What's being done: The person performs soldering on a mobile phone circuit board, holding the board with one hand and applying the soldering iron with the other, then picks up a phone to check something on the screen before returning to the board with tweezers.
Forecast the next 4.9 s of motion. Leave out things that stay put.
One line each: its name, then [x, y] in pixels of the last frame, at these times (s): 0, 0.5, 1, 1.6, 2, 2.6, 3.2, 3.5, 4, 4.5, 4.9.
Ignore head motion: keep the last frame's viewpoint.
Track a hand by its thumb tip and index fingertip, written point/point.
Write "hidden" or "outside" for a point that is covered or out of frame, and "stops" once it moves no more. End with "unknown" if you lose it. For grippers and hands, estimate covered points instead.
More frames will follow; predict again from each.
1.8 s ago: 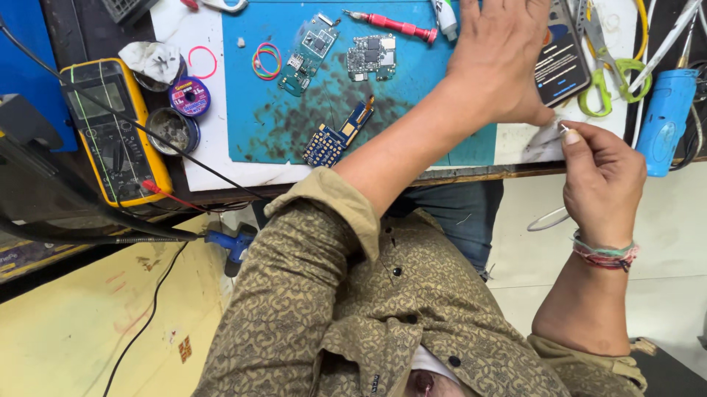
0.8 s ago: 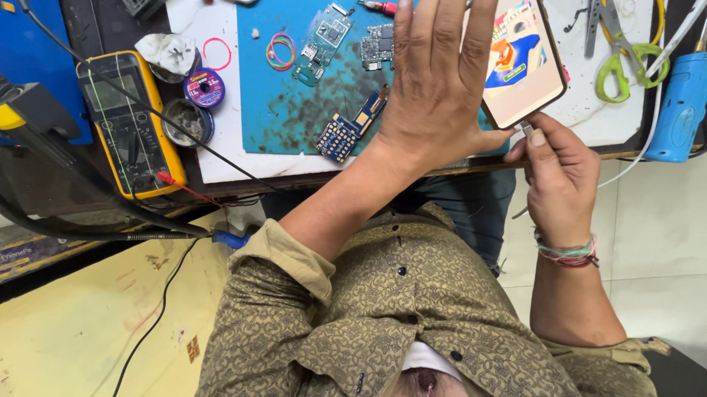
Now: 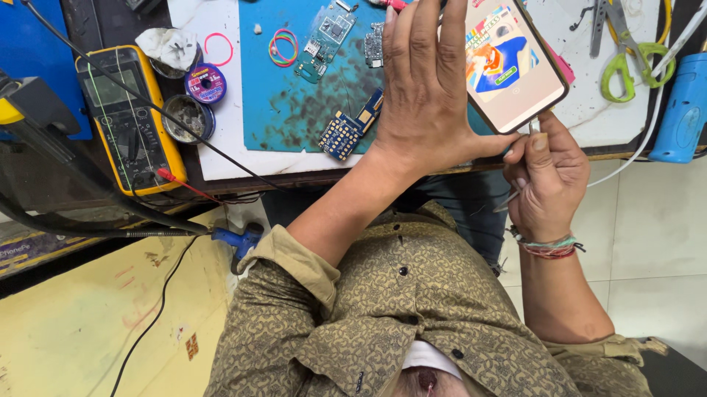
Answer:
black smartphone: [513, 64] [543, 62] [569, 7] stops
white charging cable: [605, 178] [547, 207] [535, 166] stops
blue keypad circuit board: [350, 129] [350, 129] [350, 129] [353, 128] [349, 129] [362, 115] [368, 116] stops
left hand: [521, 130]/outside [531, 135]/outside [542, 107]/outside [361, 144]/[328, 106] [357, 143]/[329, 107] [366, 135]/[343, 93] [371, 134]/[347, 92] stops
right hand: [537, 134]/[533, 102] [550, 134]/[566, 81] [564, 115]/[620, 89] [531, 43]/outside [514, 43]/outside [492, 92]/[537, 49] [538, 53]/outside [530, 56]/outside [529, 61]/outside [521, 46]/outside [537, 91]/[629, 7]

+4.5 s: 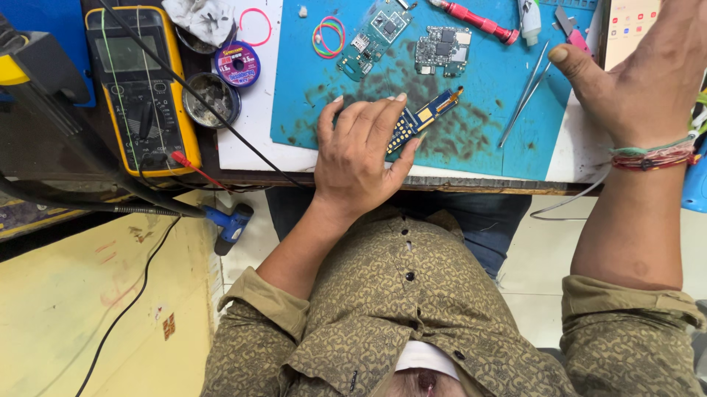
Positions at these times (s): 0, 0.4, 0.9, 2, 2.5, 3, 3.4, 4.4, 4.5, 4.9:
metal tweezers: [526, 93] [526, 93] [526, 93] [526, 93] [526, 93] [526, 93] [526, 93] [530, 83] [533, 84] [556, 141]
right hand: [572, 75]/[656, 2] [579, 122]/[691, 59] [582, 139]/[682, 93] [563, 137]/[653, 85] [568, 140]/[650, 86] [570, 132]/[681, 71] [580, 117]/[687, 45] [524, 113]/[532, 117] [544, 115]/[546, 115] [533, 120]/[540, 118]

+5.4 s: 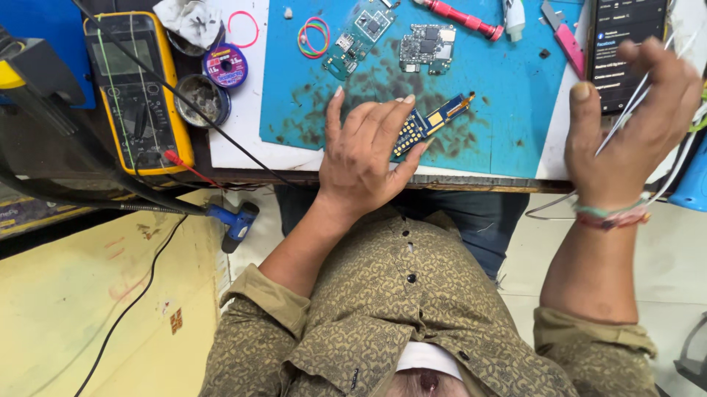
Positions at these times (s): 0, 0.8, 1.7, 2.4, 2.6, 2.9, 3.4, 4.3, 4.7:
metal tweezers: [634, 101] [610, 139] [499, 153] [494, 155] [495, 155] [495, 154] [497, 153] [501, 148] [500, 148]
left hand: [421, 144]/[407, 95] [423, 145]/[410, 94] [420, 141]/[416, 120] stops
right hand: [579, 106]/[636, 59] [591, 101]/[635, 57] [476, 130]/[484, 118] [473, 131]/[481, 120] [473, 132]/[481, 121] [473, 131]/[482, 120] [474, 132]/[483, 122] [479, 125]/[489, 118] [478, 126]/[486, 119]

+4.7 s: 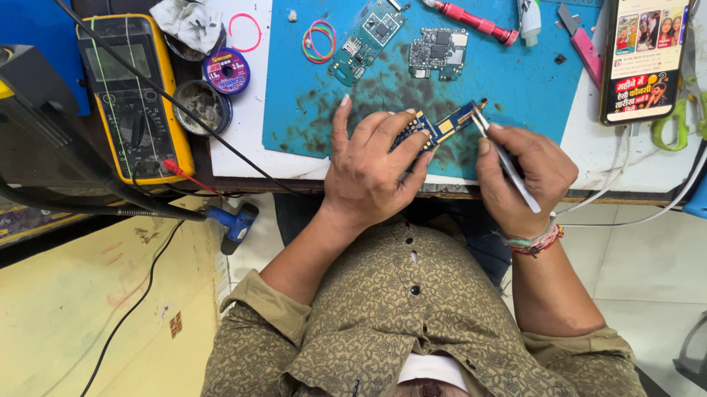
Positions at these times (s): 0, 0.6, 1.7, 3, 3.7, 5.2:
metal tweezers: [506, 160] [501, 165] [501, 167] [500, 168] [501, 170] [559, 168]
left hand: [427, 156]/[423, 135] [427, 154]/[423, 135] [427, 155]/[423, 134] [427, 154]/[423, 135] [428, 154]/[424, 135] [433, 154]/[435, 123]
right hand: [485, 140]/[493, 133] [482, 142]/[492, 133] [480, 144]/[488, 133] [481, 146]/[489, 137] [481, 147]/[489, 139] [535, 141]/[547, 114]

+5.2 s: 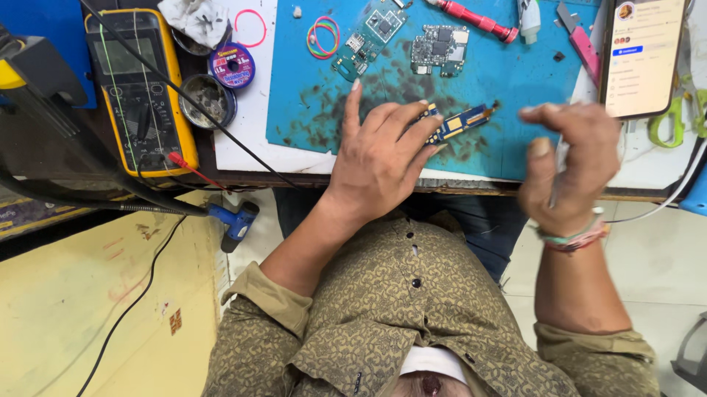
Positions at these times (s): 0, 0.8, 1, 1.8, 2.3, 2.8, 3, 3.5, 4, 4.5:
metal tweezers: [558, 160] [514, 146] [506, 146] [541, 151] [619, 154] [635, 130] [634, 138] [534, 117] stops
right hand: [534, 135]/[546, 108] [486, 144]/[491, 135] [471, 147]/[483, 133] [496, 139]/[518, 139] [575, 125]/[620, 106] [572, 119]/[667, 65] [561, 126]/[656, 86] [488, 144]/[552, 95] [527, 132]/[585, 86] [572, 80]/[653, 9]

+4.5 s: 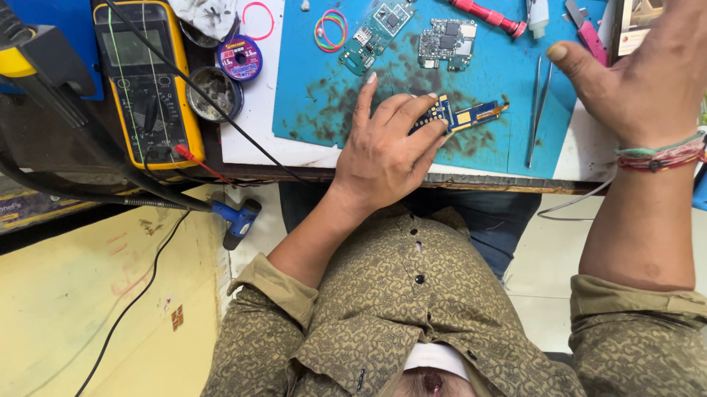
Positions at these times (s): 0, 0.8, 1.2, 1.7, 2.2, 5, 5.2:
metal tweezers: [538, 110] [538, 110] [538, 110] [546, 89] [565, 137] [551, 69] [551, 69]
right hand: [575, 72]/outside [574, 68]/[647, 3] [561, 109]/[624, 71] [560, 127]/[560, 124] [551, 120]/[561, 115] [570, 129]/outside [585, 134]/outside

